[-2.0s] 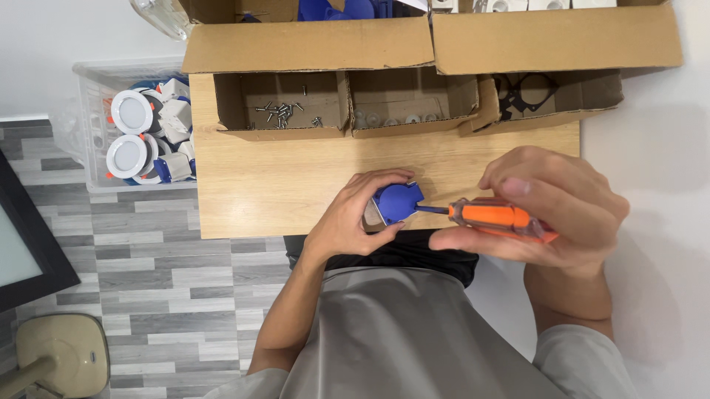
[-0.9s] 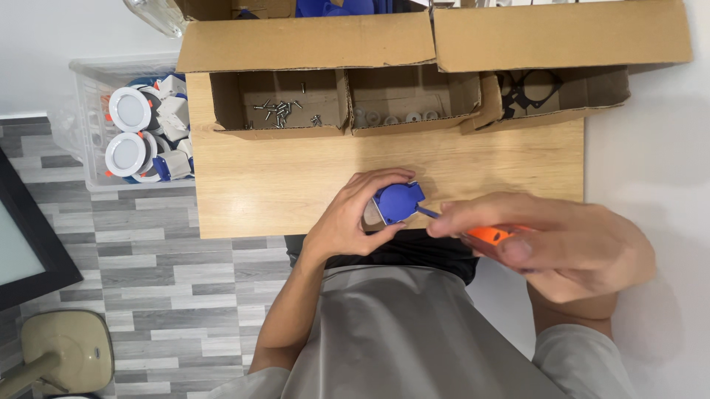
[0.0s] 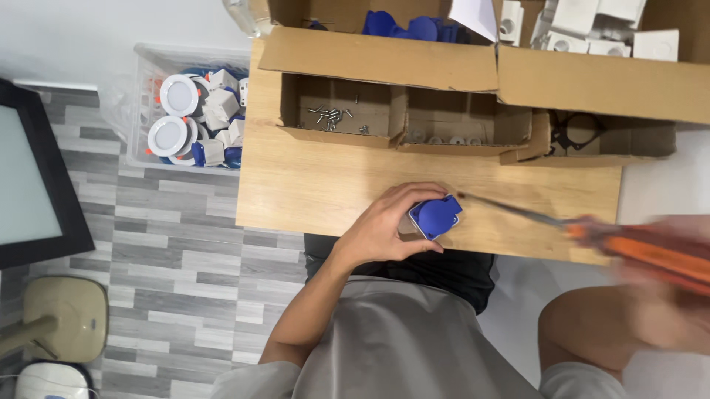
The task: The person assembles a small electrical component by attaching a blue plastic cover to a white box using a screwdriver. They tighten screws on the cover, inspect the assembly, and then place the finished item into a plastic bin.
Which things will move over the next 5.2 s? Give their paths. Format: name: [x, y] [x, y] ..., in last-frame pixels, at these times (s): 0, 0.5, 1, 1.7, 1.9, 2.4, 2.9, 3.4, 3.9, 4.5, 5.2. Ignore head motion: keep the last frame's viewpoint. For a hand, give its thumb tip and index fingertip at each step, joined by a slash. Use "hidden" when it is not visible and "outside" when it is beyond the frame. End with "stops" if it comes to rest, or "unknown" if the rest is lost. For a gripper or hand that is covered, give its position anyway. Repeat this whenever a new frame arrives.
orange-handled screwdriver: [605, 236] [443, 131] [438, 116] [522, 220] [518, 226] [534, 241] [540, 257] [583, 295] [594, 278] [570, 262] [551, 261]
small silver screw: [455, 218] [446, 211] [447, 213] [447, 212] [447, 212] [447, 212] [447, 212] [447, 212] [445, 209] stops
small silver screw: hidden hidden [348, 99] [376, 170] [378, 182] [384, 197] [390, 219] [406, 268] [455, 237] [454, 230] [458, 228]
left hand: [444, 253]/[443, 197] [446, 261]/[429, 192] [445, 250]/[430, 184] [379, 189]/[369, 165] [385, 191]/[376, 176] [389, 204]/[383, 194] [391, 221]/[392, 218] [428, 288]/[423, 233] [409, 241]/[442, 206] [427, 239]/[440, 206] [440, 244]/[440, 207]
right hand: [635, 258]/[637, 230] [457, 144]/[487, 124] [442, 124]/[494, 113] [566, 243]/[628, 245] [563, 247]/[626, 252] [588, 260]/[645, 267] [598, 274]/[648, 278] [708, 334]/[647, 282] [686, 329]/[688, 281] [625, 292]/[634, 238] [619, 291]/[570, 260]

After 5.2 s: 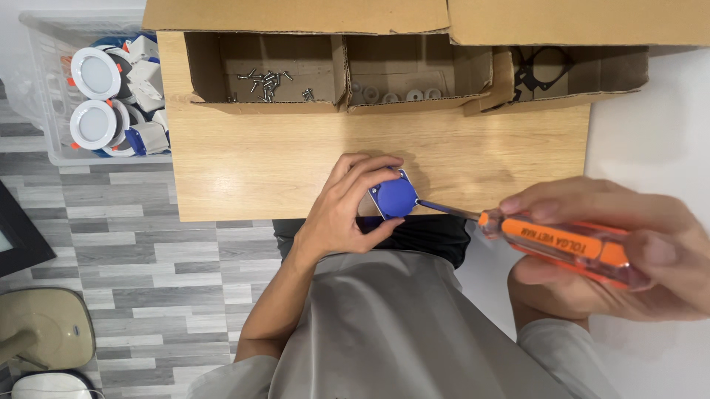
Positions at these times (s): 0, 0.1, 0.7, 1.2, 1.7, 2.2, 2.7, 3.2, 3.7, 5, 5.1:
right hand: [594, 257]/[540, 225] [512, 270]/[612, 235] [614, 211]/[519, 200] [475, 290]/[589, 216] [592, 249]/[503, 224] [476, 250]/[497, 213] [574, 236]/[516, 215] [511, 249]/[559, 231] [502, 249]/[568, 207] [492, 294]/[556, 236] [537, 235]/[588, 259]

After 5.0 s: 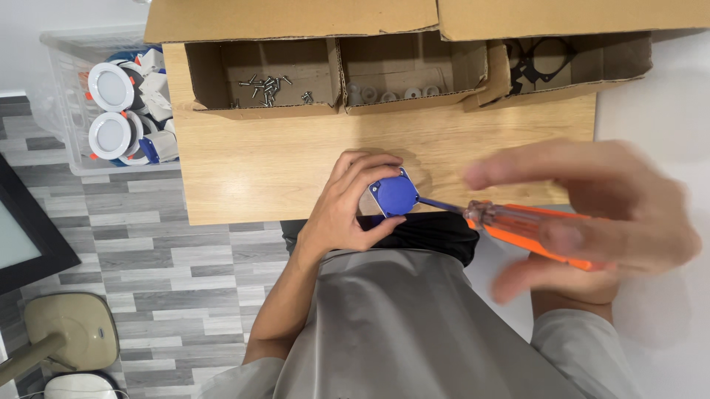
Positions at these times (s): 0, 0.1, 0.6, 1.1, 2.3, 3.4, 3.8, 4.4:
white socket box with blue cover: [394, 195] [394, 195] [394, 196] [392, 200] [393, 208] [386, 196] [390, 189] [387, 180]
orange-handled screwdriver: [506, 223] [509, 227] [509, 216] [510, 218] [484, 238] [565, 175] [425, 103] [361, 69]
small silver screw: [417, 199] [418, 199] [417, 201] [416, 217] [413, 254] hidden hidden hidden
left hand: [407, 214]/[400, 174] [407, 214]/[400, 174] [406, 217]/[399, 174] [408, 222]/[399, 178] [400, 231]/[399, 187] [400, 221]/[385, 175] [396, 210]/[387, 171] [393, 196]/[385, 163]
right hand: [485, 290]/[540, 229] [531, 230]/[567, 251] [475, 237]/[549, 201] [516, 229]/[547, 204] [489, 236]/[516, 211] [648, 201]/[586, 171] [457, 155]/[446, 99] [383, 101]/[401, 51]

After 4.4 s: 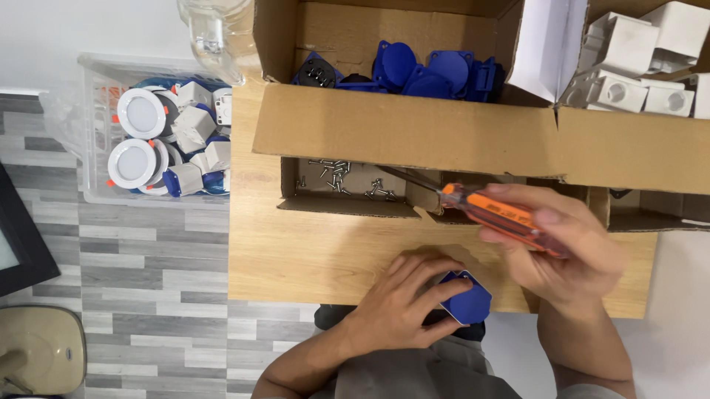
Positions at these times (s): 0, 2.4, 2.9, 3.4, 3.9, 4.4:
white socket box with blue cover: [465, 299] [474, 345] [465, 339] [464, 330] stops
orange-handled screwdriver: [468, 202] [602, 278] [661, 385] outside outside outside
small silver screw: hidden [449, 283] [479, 334] [504, 362] [522, 392] outside
left hand: [468, 315]/[467, 282] [451, 358]/[455, 370] [446, 355]/[488, 347] [476, 350]/[487, 315] [483, 362]/[486, 312] [487, 367]/[490, 314]
right hand: [482, 231]/[529, 208] [643, 278]/[621, 261] outside outside outside outside

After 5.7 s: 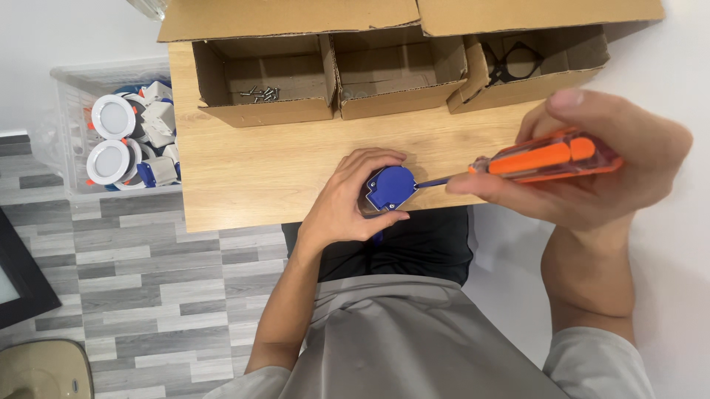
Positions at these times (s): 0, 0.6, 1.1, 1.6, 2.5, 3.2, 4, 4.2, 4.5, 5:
orange-handled screwdriver: [506, 165] [500, 164] [498, 160] [503, 164] [490, 165] [476, 212] [481, 198] [478, 177] [482, 141] [480, 180]
small silver screw: [415, 186] [417, 187] [416, 184] [420, 187] [424, 209] [420, 260] [426, 264] [424, 247] [420, 216] [420, 243]
right hand: [459, 184]/[561, 97] [482, 176]/[542, 107] [504, 201]/[550, 119] [461, 169]/[526, 115] [459, 180]/[515, 105] [489, 210]/[499, 169] [487, 195]/[484, 175] [460, 193]/[485, 174] [447, 120]/[518, 117] [483, 183]/[507, 145]

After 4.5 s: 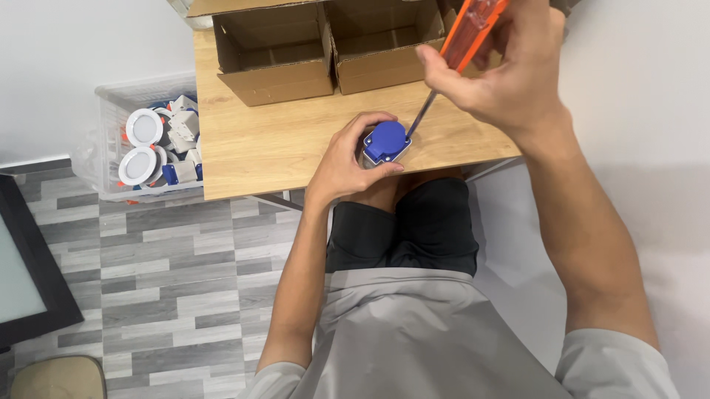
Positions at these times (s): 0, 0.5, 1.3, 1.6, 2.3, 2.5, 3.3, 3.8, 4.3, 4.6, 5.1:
white socket box with blue cover: [386, 143] [382, 142] [385, 136] [384, 136] [378, 84] outside outside outside outside outside outside
orange-handled screwdriver: [453, 58] [443, 61] [459, 69] [447, 70] [617, 69] outside outside outside outside outside outside
small silver screw: [407, 139] [401, 132] [407, 101] [408, 99] [403, 83] outside hidden hidden hidden hidden hidden
left hand: [404, 167]/[395, 122] [403, 165]/[391, 120] [406, 160]/[394, 114] [407, 162]/[394, 113] [395, 140]/[377, 46] [396, 57]/outside outside outside outside outside outside
right hand: [422, 46]/[477, 25] [448, 68]/[457, 16] [468, 75]/[470, 13] [432, 107]/[459, 14] [660, 68]/[609, 55] outside outside outside outside outside outside

